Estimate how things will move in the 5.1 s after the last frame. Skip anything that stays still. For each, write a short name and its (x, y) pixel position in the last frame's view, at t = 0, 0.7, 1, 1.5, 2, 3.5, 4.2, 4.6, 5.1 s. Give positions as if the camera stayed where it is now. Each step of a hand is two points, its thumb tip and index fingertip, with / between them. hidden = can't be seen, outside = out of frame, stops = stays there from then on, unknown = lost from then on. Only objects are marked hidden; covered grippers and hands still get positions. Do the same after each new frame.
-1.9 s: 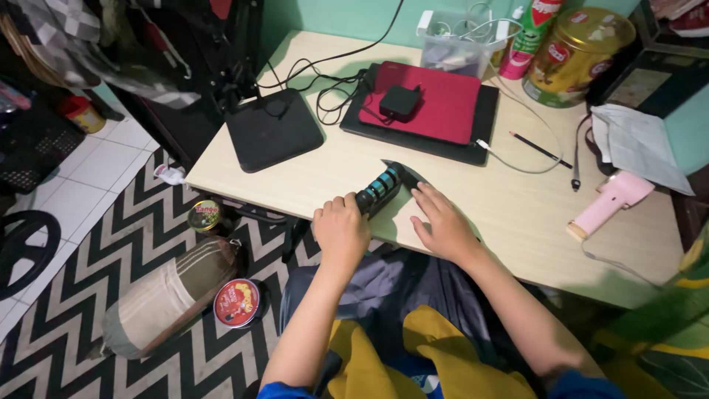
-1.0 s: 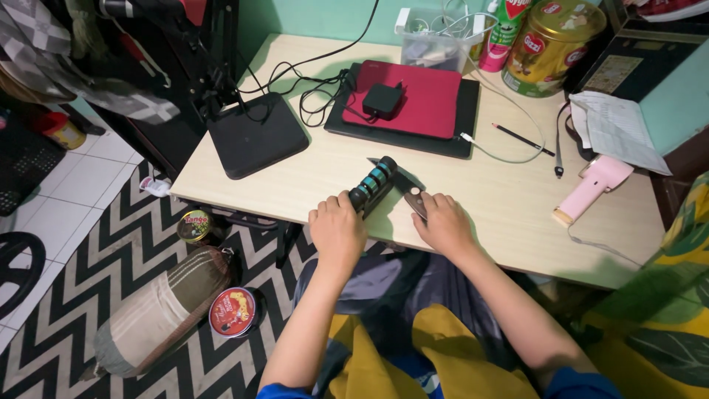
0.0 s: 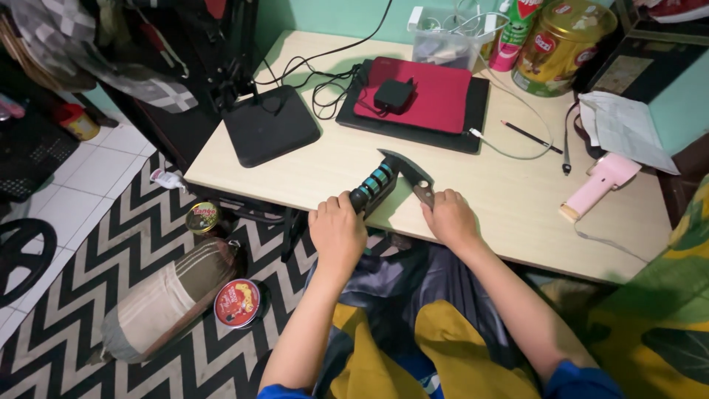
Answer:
black and teal knife sharpener: (372, 186) (348, 200) (334, 208) (307, 226) (284, 249) (282, 313) (294, 317) (304, 316) (317, 312)
curved knife with wooden handle: (421, 182) (404, 185) (387, 191) (351, 204) (320, 225) (299, 313) (307, 315) (315, 316) (327, 312)
left hand: (361, 217)/(345, 197) (340, 231)/(321, 212) (327, 241)/(306, 223) (303, 259)/(279, 242) (281, 281)/(257, 269) (285, 336)/(261, 330) (299, 343)/(273, 338) (315, 337)/(297, 327) (333, 340)/(322, 332)
right hand: (423, 208)/(439, 201) (411, 211)/(427, 204) (398, 214)/(413, 205) (368, 223)/(384, 212) (346, 238)/(359, 226) (332, 299)/(338, 298) (338, 304)/(345, 301) (345, 303)/(348, 295) (356, 304)/(354, 292)

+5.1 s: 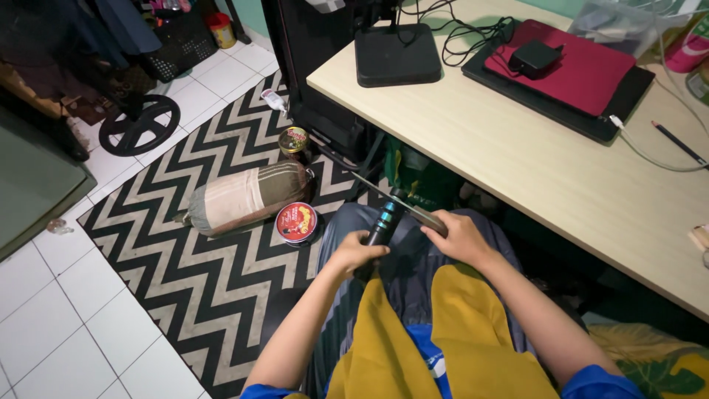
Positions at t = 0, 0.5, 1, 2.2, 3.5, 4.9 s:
black and teal knife sharpener: (383, 225) (388, 219) (383, 218) (369, 209) (363, 205) (384, 219)
left hand: (389, 253)/(380, 246) (400, 255)/(387, 243) (393, 239)/(382, 246) (383, 234)/(369, 239) (374, 227)/(362, 233) (390, 243)/(379, 247)
right hand: (424, 229)/(426, 218) (431, 223)/(436, 208) (426, 220)/(437, 210) (440, 225)/(452, 216) (434, 225)/(448, 219) (428, 227)/(442, 220)

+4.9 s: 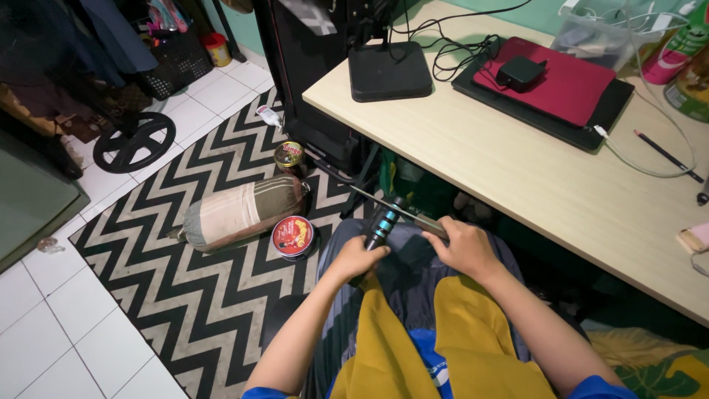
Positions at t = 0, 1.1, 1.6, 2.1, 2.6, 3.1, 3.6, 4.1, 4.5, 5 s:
black and teal knife sharpener: (382, 228) (368, 219) (381, 225) (388, 232) (389, 231) (370, 217) (366, 216) (383, 227) (390, 233) (380, 225)
curved knife with wooden handle: (407, 215) (422, 214) (419, 216) (412, 216) (411, 215) (417, 214) (419, 215) (413, 217) stops
left hand: (389, 252)/(377, 257) (376, 242)/(368, 248) (388, 251)/(379, 254) (395, 256)/(386, 260) (395, 255)/(386, 259) (376, 241)/(369, 246) (374, 239)/(366, 245) (390, 251)/(381, 257) (397, 256)/(389, 262) (387, 249)/(379, 253)
right hand: (425, 236)/(439, 229) (443, 233)/(457, 226) (438, 235)/(450, 227) (432, 235)/(445, 230) (431, 236)/(443, 230) (437, 234)/(450, 228) (440, 234)/(453, 228) (435, 236)/(448, 232) stops

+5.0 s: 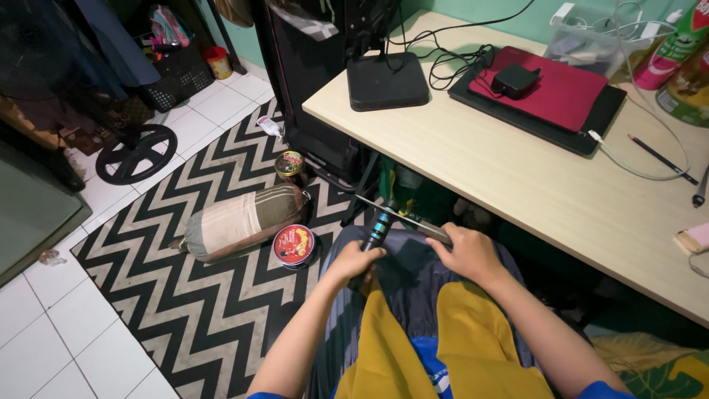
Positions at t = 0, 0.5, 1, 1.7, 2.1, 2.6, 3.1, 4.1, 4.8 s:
black and teal knife sharpener: (378, 231) (367, 226) (374, 229) (390, 242) (388, 239) (376, 229) (369, 227) (389, 239) (383, 236)
left hand: (385, 254)/(378, 258) (376, 249)/(370, 253) (380, 253)/(371, 257) (397, 265)/(389, 268) (394, 263)/(386, 265) (383, 253)/(377, 257) (378, 248)/(372, 254) (395, 263)/(388, 265) (390, 259)/(382, 263)

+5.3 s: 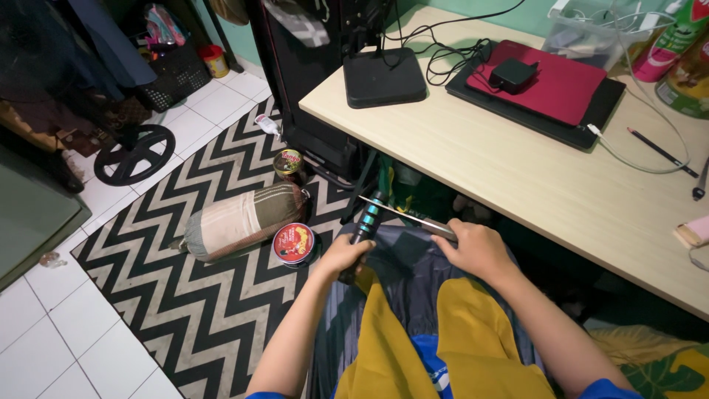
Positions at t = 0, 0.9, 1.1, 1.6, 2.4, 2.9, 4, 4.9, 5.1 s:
black and teal knife sharpener: (367, 224) (381, 232) (386, 236) (383, 233) (364, 222) (364, 222) (384, 233) (362, 222) (362, 222)
left hand: (374, 246)/(368, 251) (387, 256)/(379, 259) (392, 259)/(384, 262) (389, 257)/(382, 259) (371, 245)/(366, 250) (371, 245)/(366, 250) (389, 258)/(380, 261) (369, 245)/(363, 250) (369, 245)/(364, 249)

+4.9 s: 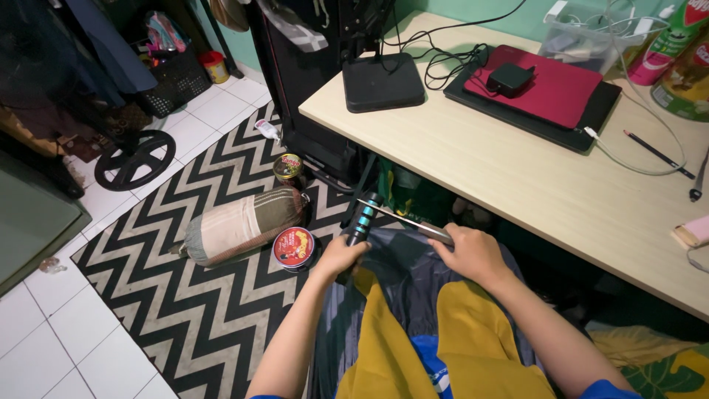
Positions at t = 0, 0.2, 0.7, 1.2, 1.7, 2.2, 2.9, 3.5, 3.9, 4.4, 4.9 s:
black and teal knife sharpener: (361, 225) (362, 225) (375, 232) (373, 235) (362, 230) (361, 235) (367, 243) (369, 242) (373, 244) (372, 243) (368, 241)
curved knife with wooden handle: (413, 223) (413, 223) (410, 223) (404, 225) (395, 224) (390, 227) (397, 233) (397, 233) (397, 233) (402, 235) (411, 239)
left hand: (369, 248)/(363, 252) (369, 247)/(363, 252) (381, 256)/(374, 259) (377, 258)/(370, 261) (368, 250)/(360, 256) (366, 252)/(357, 263) (379, 268)/(366, 271) (371, 269)/(365, 271) (374, 271)/(366, 269) (375, 271)/(367, 270) (369, 269)/(365, 271)
right hand: (433, 243)/(448, 238) (433, 243)/(448, 239) (431, 244)/(446, 238) (423, 247)/(435, 242) (418, 249)/(425, 244) (409, 250)/(421, 247) (419, 255)/(432, 252) (418, 256)/(433, 254) (416, 255)/(430, 252) (422, 257)/(437, 255) (430, 259)/(447, 258)

